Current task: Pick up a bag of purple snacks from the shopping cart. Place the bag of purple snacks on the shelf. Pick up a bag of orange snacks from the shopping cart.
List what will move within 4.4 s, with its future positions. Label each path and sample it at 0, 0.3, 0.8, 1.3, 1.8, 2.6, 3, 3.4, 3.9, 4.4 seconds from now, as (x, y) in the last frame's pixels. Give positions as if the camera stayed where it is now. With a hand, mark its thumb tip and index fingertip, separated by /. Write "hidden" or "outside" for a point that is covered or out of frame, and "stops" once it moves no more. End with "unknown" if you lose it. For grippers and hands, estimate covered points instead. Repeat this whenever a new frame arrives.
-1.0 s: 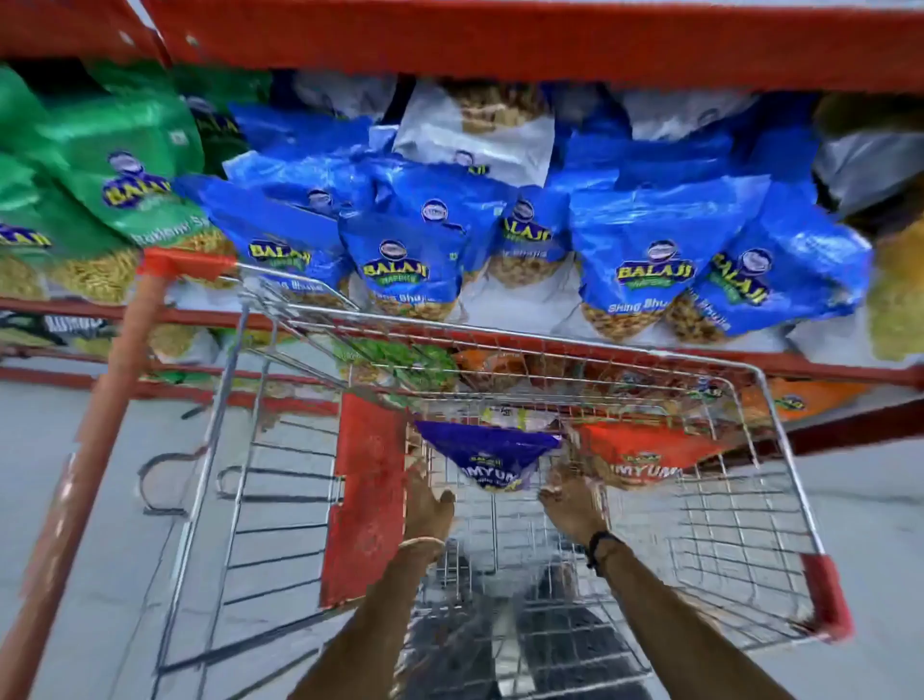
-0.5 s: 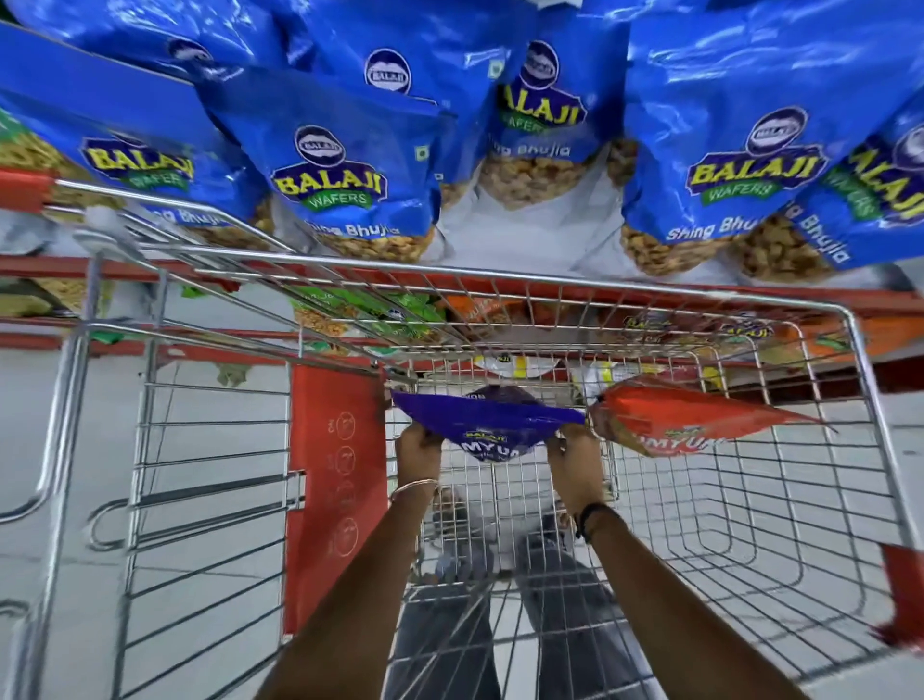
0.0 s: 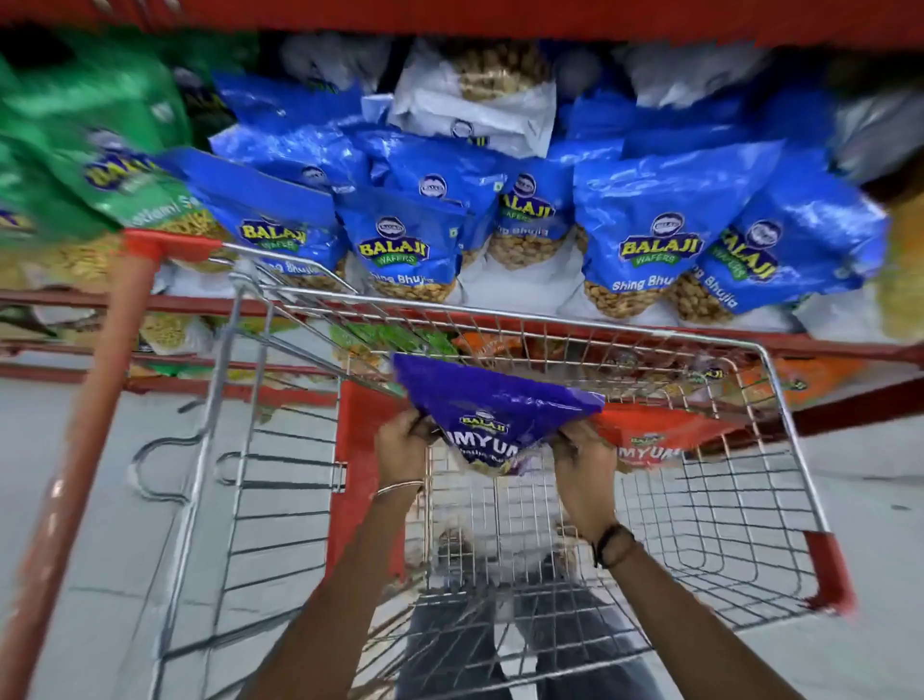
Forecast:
purple Numyums snack bag: (491, 419) (523, 340) outside outside outside outside outside stops
orange Numyums snack bag: (657, 436) (657, 436) (657, 436) (657, 436) (657, 436) (657, 436) (657, 436) (657, 436) (634, 438) (652, 404)
left hand: (428, 429)/(441, 417) (427, 360)/(429, 374) outside outside outside outside (569, 172)/(569, 130) (563, 414)/(560, 396) (582, 440)/(588, 426) (587, 403)/(601, 398)
right hand: (553, 437)/(541, 416) (604, 369)/(601, 357) outside outside outside outside (921, 146)/(723, 208) (706, 488)/(699, 486) (690, 452)/(680, 443) (719, 424)/(716, 428)

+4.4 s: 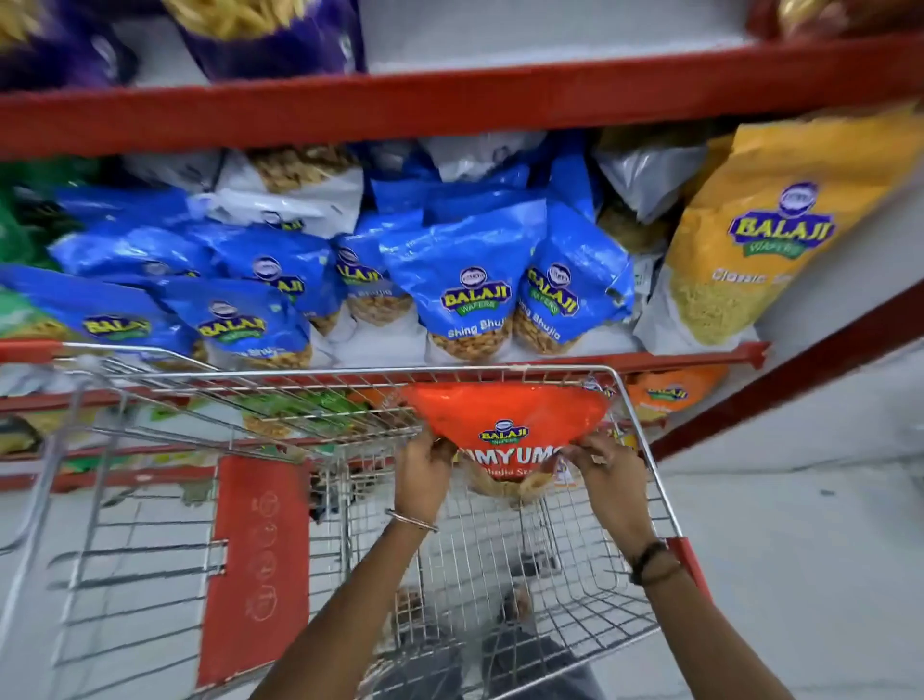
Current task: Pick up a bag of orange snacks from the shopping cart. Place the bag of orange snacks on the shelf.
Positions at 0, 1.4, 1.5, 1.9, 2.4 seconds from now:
orange Numyums snack bag: (505, 436) outside outside outside outside
left hand: (448, 443)/(461, 437) outside outside outside outside
right hand: (564, 447)/(562, 451) outside outside outside outside

